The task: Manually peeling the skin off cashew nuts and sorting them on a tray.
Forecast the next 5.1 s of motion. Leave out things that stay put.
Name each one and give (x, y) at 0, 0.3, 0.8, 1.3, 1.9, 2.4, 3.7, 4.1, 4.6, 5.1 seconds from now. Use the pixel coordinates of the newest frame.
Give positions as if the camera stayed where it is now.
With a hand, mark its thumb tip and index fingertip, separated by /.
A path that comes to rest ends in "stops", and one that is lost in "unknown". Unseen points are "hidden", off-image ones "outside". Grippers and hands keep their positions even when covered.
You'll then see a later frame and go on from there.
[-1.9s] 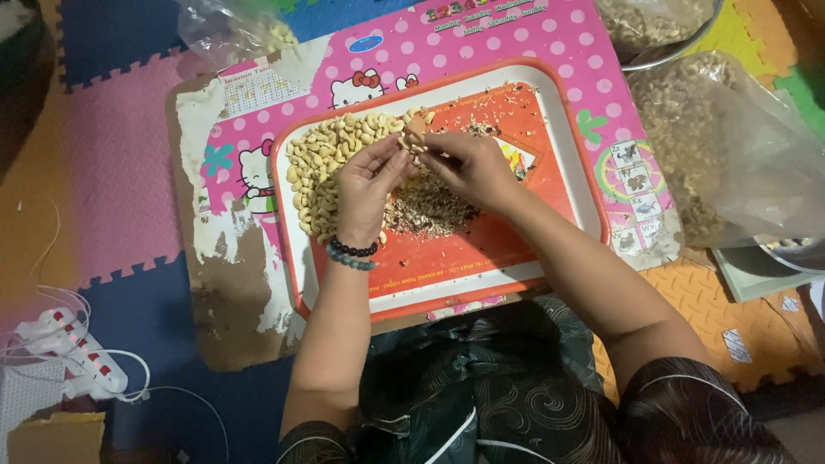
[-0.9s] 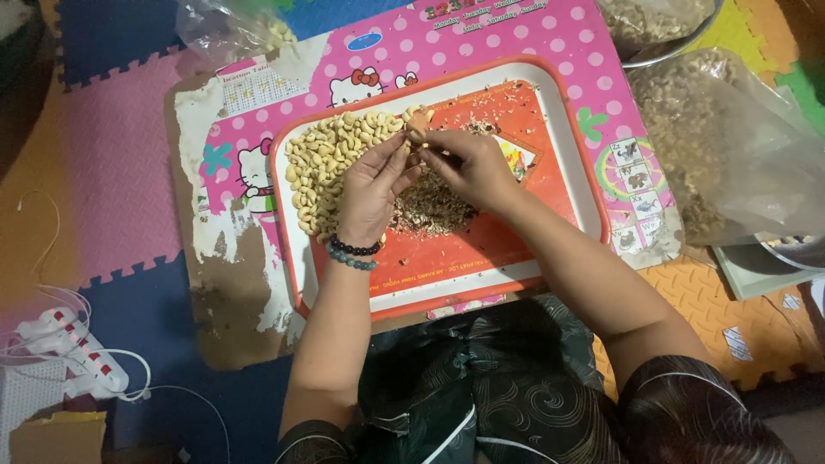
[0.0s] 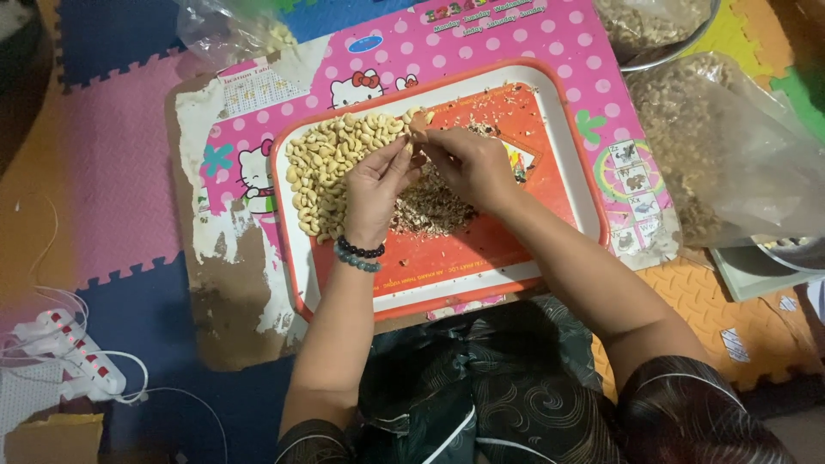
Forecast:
small peeling knife: (467, 160) (465, 160) (466, 162) (465, 163) (465, 162) (464, 158) (481, 137) (498, 135) (473, 142) (476, 143)
left hand: (407, 153)/(405, 139) (408, 152)/(405, 139) (408, 152)/(407, 138) (406, 153)/(403, 139) (407, 152)/(404, 138) (410, 153)/(407, 133) (394, 151)/(397, 134) (352, 157)/(356, 139) (381, 155)/(382, 148) (417, 148)/(409, 136)
right hand: (425, 144)/(419, 137) (426, 149)/(414, 141) (428, 145)/(417, 143) (424, 150)/(412, 140) (427, 151)/(415, 143) (429, 152)/(421, 136) (449, 126)/(444, 111) (462, 124)/(452, 82) (426, 139)/(415, 103) (427, 133)/(424, 92)

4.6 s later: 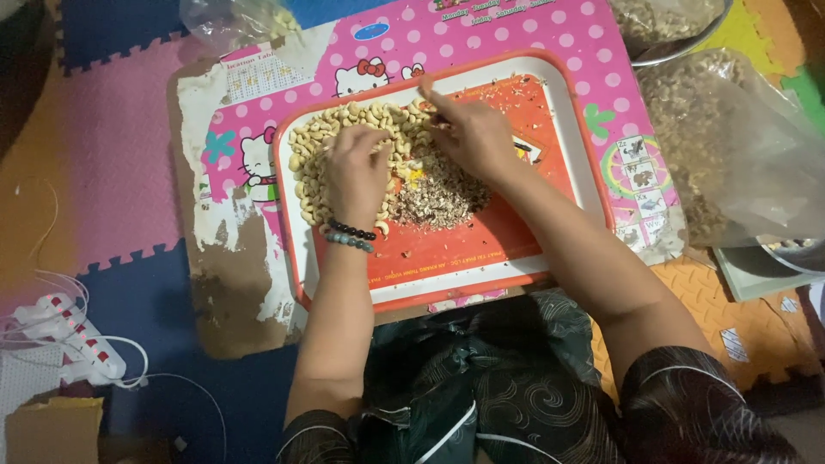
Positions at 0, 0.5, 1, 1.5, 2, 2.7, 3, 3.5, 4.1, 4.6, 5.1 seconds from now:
small peeling knife: (480, 134) (483, 135) (496, 116) (466, 150) (466, 156) (468, 151) (468, 154) (468, 157) (467, 157) (472, 155) (484, 147)
left hand: (386, 146)/(387, 139) (422, 139)/(415, 127) (417, 145)/(419, 126) (405, 147)/(400, 117) (410, 147)/(404, 119) (406, 143)/(406, 122) (397, 133)/(407, 121) (399, 135)/(404, 128) (398, 134)/(406, 129) (399, 135)/(407, 134) (406, 141)/(419, 145)
right hand: (432, 130)/(422, 93) (433, 124)/(432, 82) (473, 97)/(469, 63) (427, 145)/(416, 123) (432, 147)/(419, 129) (424, 143)/(416, 122) (426, 146)/(415, 135) (423, 152)/(414, 140) (424, 151)/(416, 137) (431, 147)/(418, 131) (440, 145)/(423, 143)

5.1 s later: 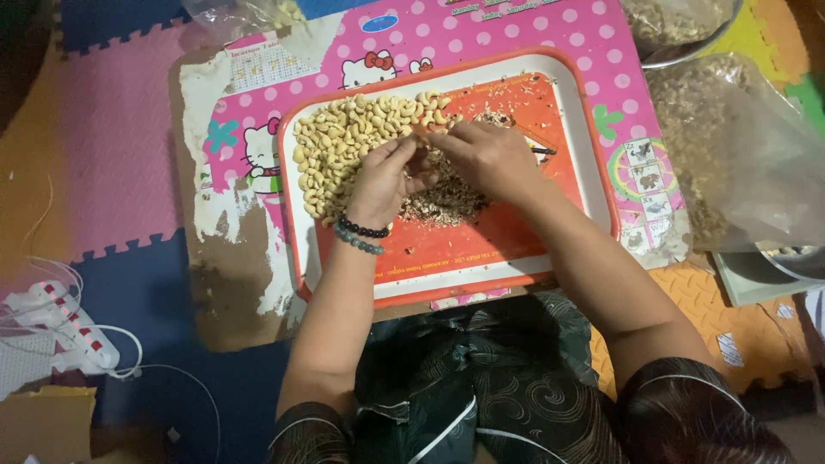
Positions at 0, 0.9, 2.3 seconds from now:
small peeling knife: (492, 144) (477, 146) (511, 116)
left hand: (413, 136)/(426, 140) (405, 129)/(412, 119) (371, 134)/(353, 107)
right hand: (448, 142)/(431, 139) (439, 142)/(430, 129) (485, 99)/(476, 82)

